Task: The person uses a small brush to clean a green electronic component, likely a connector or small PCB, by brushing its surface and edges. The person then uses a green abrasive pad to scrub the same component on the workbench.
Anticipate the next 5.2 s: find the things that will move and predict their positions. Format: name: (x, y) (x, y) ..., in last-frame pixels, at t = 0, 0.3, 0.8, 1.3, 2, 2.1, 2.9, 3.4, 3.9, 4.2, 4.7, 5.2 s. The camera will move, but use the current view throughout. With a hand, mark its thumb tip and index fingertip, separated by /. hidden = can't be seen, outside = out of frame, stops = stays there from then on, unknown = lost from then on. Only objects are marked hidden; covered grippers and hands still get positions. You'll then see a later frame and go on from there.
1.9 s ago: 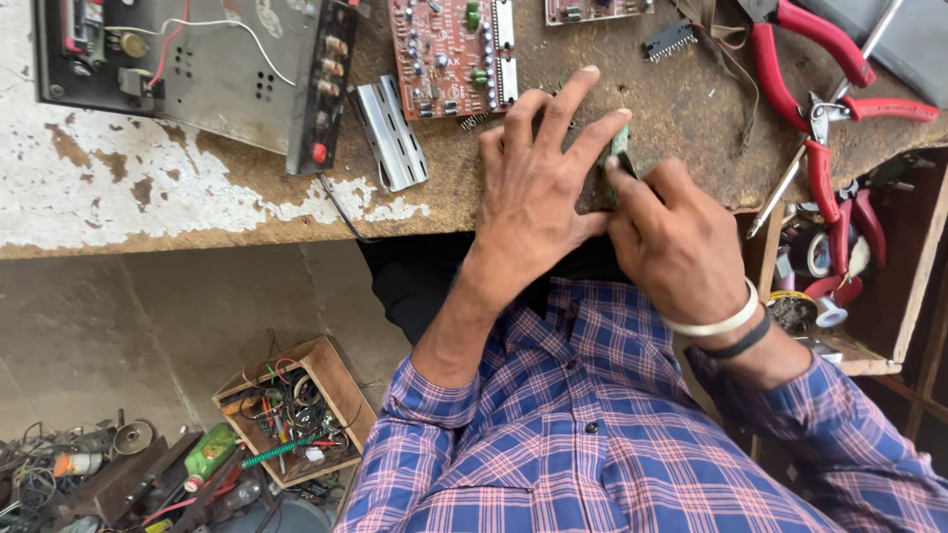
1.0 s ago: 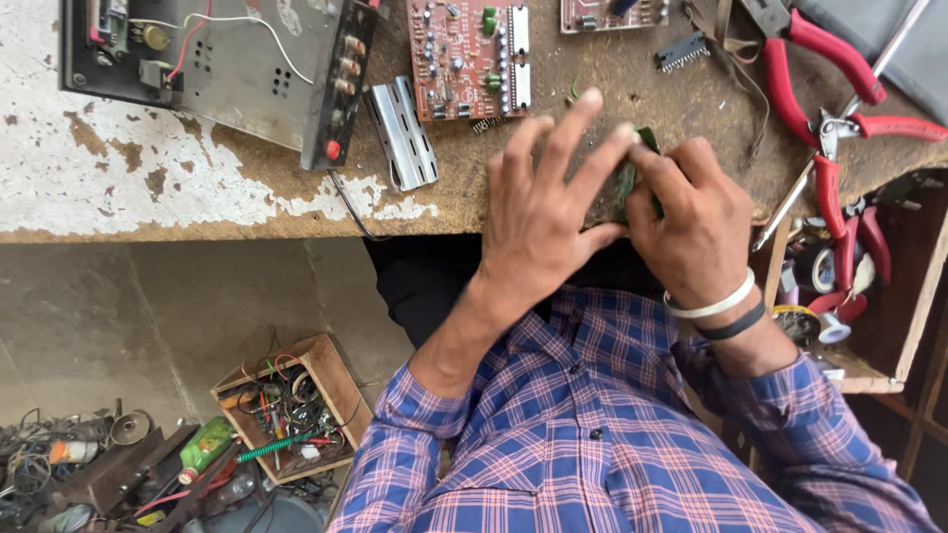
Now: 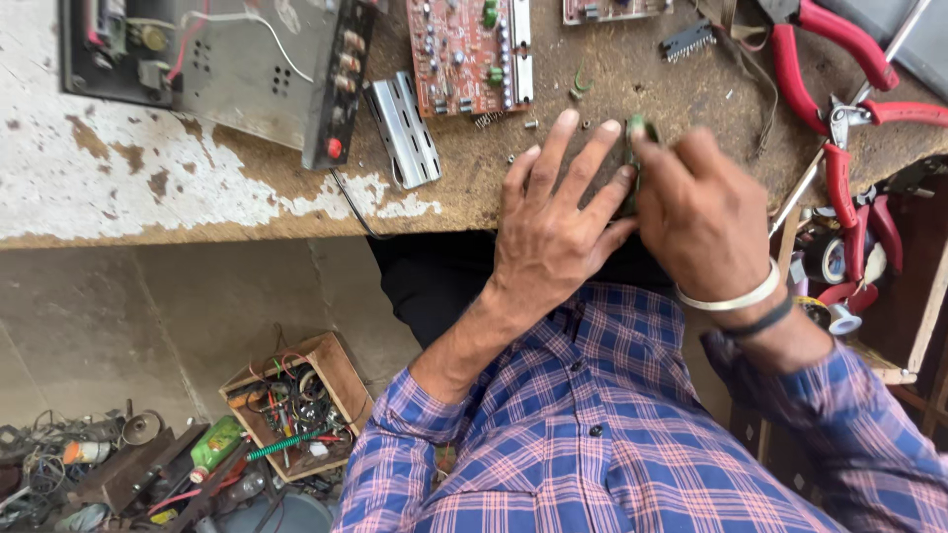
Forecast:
narrow green circuit board strip: (634, 163) (635, 167) (631, 164) (634, 163) (630, 158) (630, 164) (634, 168) (646, 171) (627, 145) (611, 139) (666, 157) (679, 169)
folded green-backed sandpaper: (650, 142) (653, 146) (646, 143) (649, 148) (640, 128) (646, 139) (771, 129) (783, 135) (780, 136) (777, 134) (745, 148) (761, 134)
left hand: (635, 228)/(625, 173) (635, 232)/(627, 173) (634, 228)/(625, 173) (636, 228)/(628, 179) (635, 229)/(624, 182) (635, 226)/(622, 181) (656, 233)/(612, 123) (658, 215)/(635, 139) (623, 158)/(624, 133) (600, 159)/(609, 126) (618, 166)/(653, 143) (638, 192)/(658, 164)
right hand: (645, 169)/(637, 137) (649, 167)/(639, 137) (643, 168)/(631, 136) (645, 172)/(637, 140) (647, 161)/(634, 130) (645, 168)/(629, 136) (738, 145)/(761, 115) (749, 145)/(775, 106) (747, 145)/(769, 109) (746, 142)/(771, 112) (722, 154)/(754, 130) (744, 149)/(800, 113)

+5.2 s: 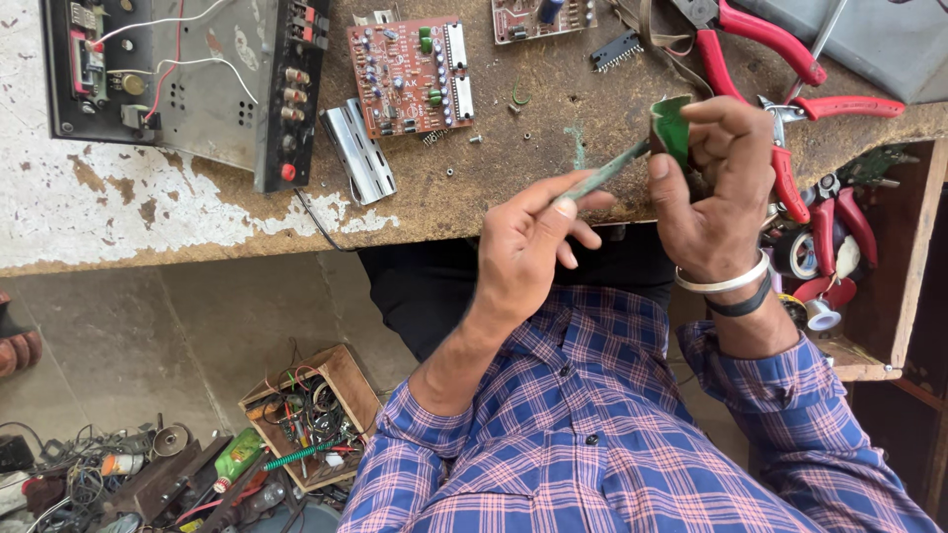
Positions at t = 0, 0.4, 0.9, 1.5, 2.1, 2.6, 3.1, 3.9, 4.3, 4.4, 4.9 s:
narrow green circuit board strip: (601, 175) (567, 155) (568, 157) (580, 162) (571, 168) (571, 166) (570, 173) (563, 166) (562, 170) (562, 166) (572, 163)
folded green-backed sandpaper: (673, 136) (697, 162) (685, 171) (621, 162) (618, 146) (626, 140) (590, 173) (599, 119) (590, 133) (596, 127) (587, 175)
left hand: (563, 199)/(586, 171) (571, 192)/(545, 147) (569, 182)/(545, 145) (573, 189)/(561, 164) (570, 190)/(558, 170) stops
right hand: (660, 152)/(704, 113) (734, 149)/(688, 110) (714, 147)/(685, 141) (600, 177)/(591, 157) (611, 174)/(590, 152) (610, 169)/(588, 156) (594, 157)/(574, 146) (603, 151)/(578, 139) (603, 155)/(573, 130) (594, 151)/(568, 135) (610, 153)/(582, 142)

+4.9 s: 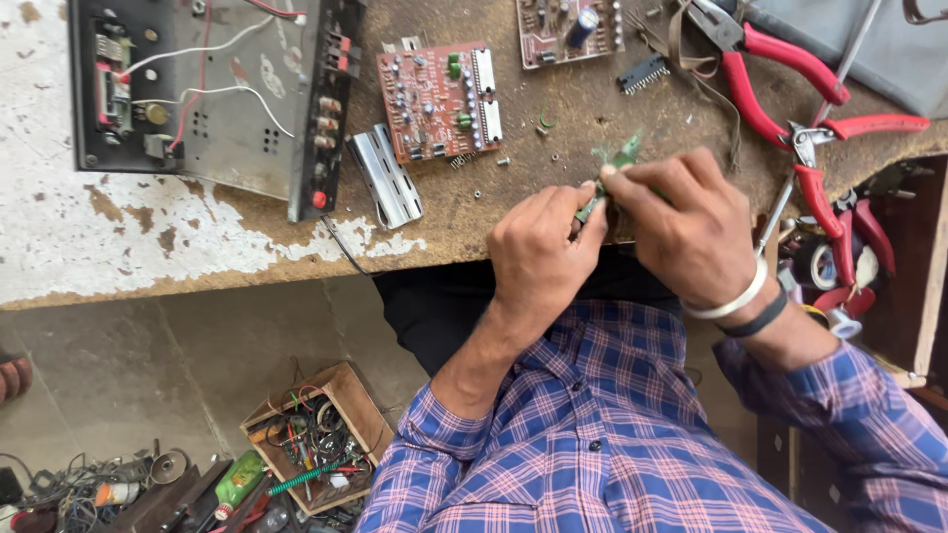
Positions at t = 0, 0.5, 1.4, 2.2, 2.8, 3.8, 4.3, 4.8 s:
folded green-backed sandpaper: (622, 190) (624, 178) (621, 192) (617, 197) (620, 182) (637, 167) (633, 187) (636, 190)
right hand: (645, 168)/(617, 158) (636, 167)/(615, 159) (644, 179)/(612, 162) (644, 186)/(617, 171) (636, 184)/(610, 165) (632, 187)/(609, 169) (637, 206)/(600, 181) (639, 209)/(601, 183)

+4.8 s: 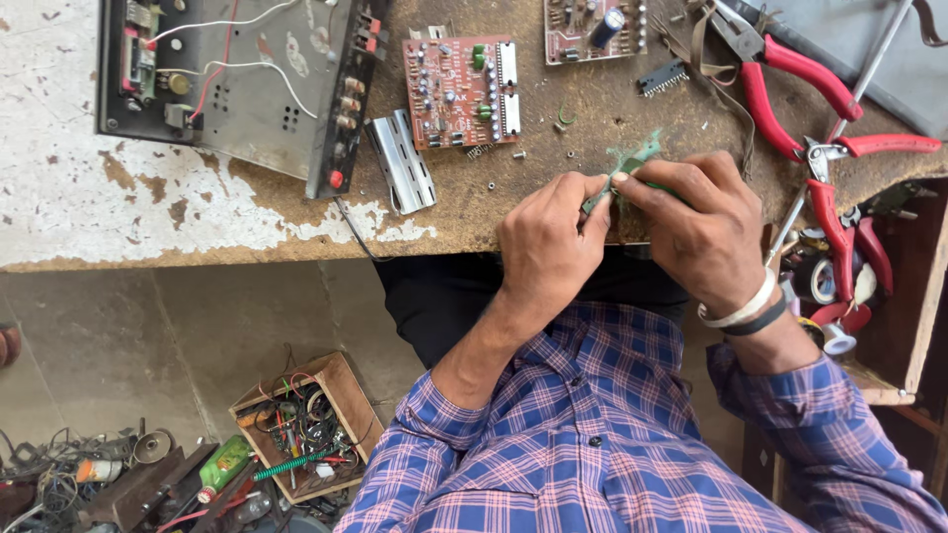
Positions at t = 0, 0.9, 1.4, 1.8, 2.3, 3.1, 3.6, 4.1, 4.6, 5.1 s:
folded green-backed sandpaper: (656, 190) (665, 145) (661, 143) (665, 132) (663, 135) (651, 146) (664, 140) (672, 129) (678, 128) (650, 171)
right hand: (657, 209)/(622, 180) (671, 171)/(644, 159) (661, 175)/(637, 167) (663, 164)/(644, 157) (653, 169)/(637, 161) (645, 156)/(633, 157) (667, 168)/(647, 152) (671, 161)/(653, 156) (671, 153)/(648, 153) (660, 169)/(637, 153)

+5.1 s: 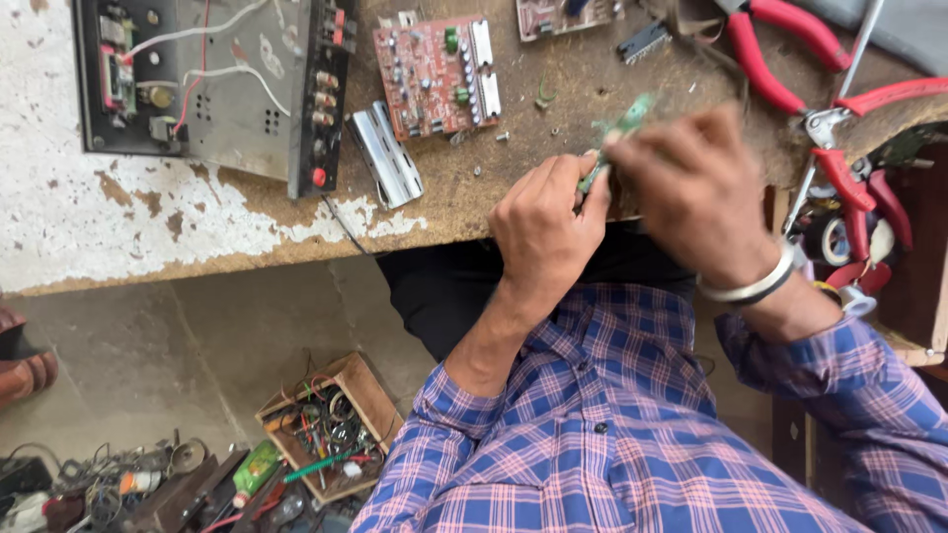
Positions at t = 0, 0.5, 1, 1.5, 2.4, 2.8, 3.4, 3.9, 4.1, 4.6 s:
folded green-backed sandpaper: (635, 150) (639, 155) (645, 115) (664, 93) (631, 155) (650, 102) (639, 153) (635, 151) (642, 163) (711, 86)
right hand: (646, 147)/(619, 132) (655, 145)/(627, 138) (662, 145)/(633, 119) (663, 135)/(630, 107) (647, 150)/(619, 135) (648, 142)/(625, 125) (644, 150)/(619, 133) (638, 145)/(615, 133) (635, 145)/(610, 132) (701, 102)/(697, 85)

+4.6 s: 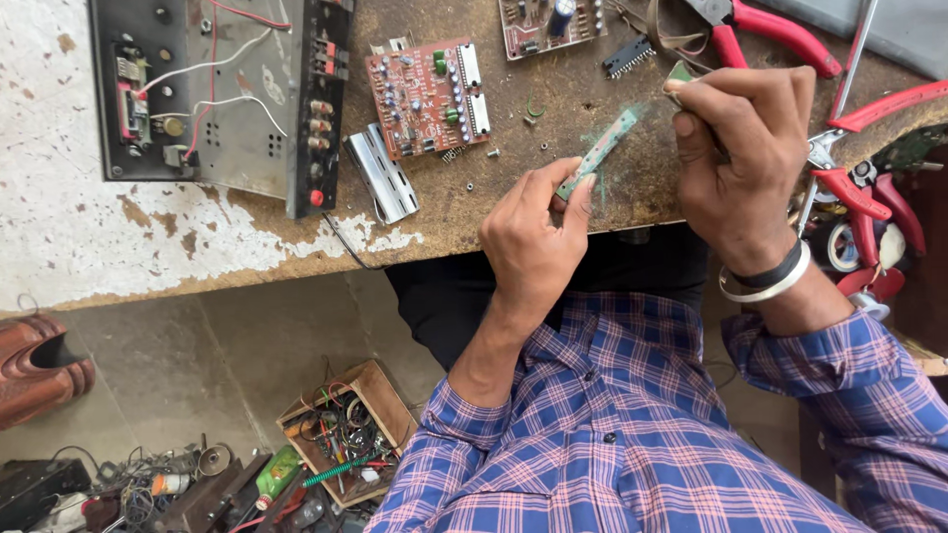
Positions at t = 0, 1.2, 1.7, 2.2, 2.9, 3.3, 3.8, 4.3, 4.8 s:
narrow green circuit board strip: (597, 152) (597, 147) (576, 139) (602, 151) (596, 170) (592, 176) (598, 189) (604, 171) (597, 169)
folded green-backed sandpaper: (689, 96) (681, 110) (680, 107) (685, 118) (669, 129) (661, 123) (650, 129) (643, 132) (644, 135)
left hand: (590, 182)/(574, 164) (583, 177)/(573, 160) (557, 185)/(550, 172) (577, 177)/(578, 156) (588, 192)/(584, 181) (579, 201)/(569, 164) (577, 208)/(570, 171) (582, 186)/(585, 160) (578, 187)/(553, 134)
right hand: (681, 112)/(675, 96) (675, 123)/(671, 103) (677, 128)/(671, 109) (674, 125)/(674, 108) (662, 139)/(661, 122) (650, 135)/(655, 125) (645, 138)/(646, 131) (644, 143)/(640, 137) (649, 143)/(643, 126)

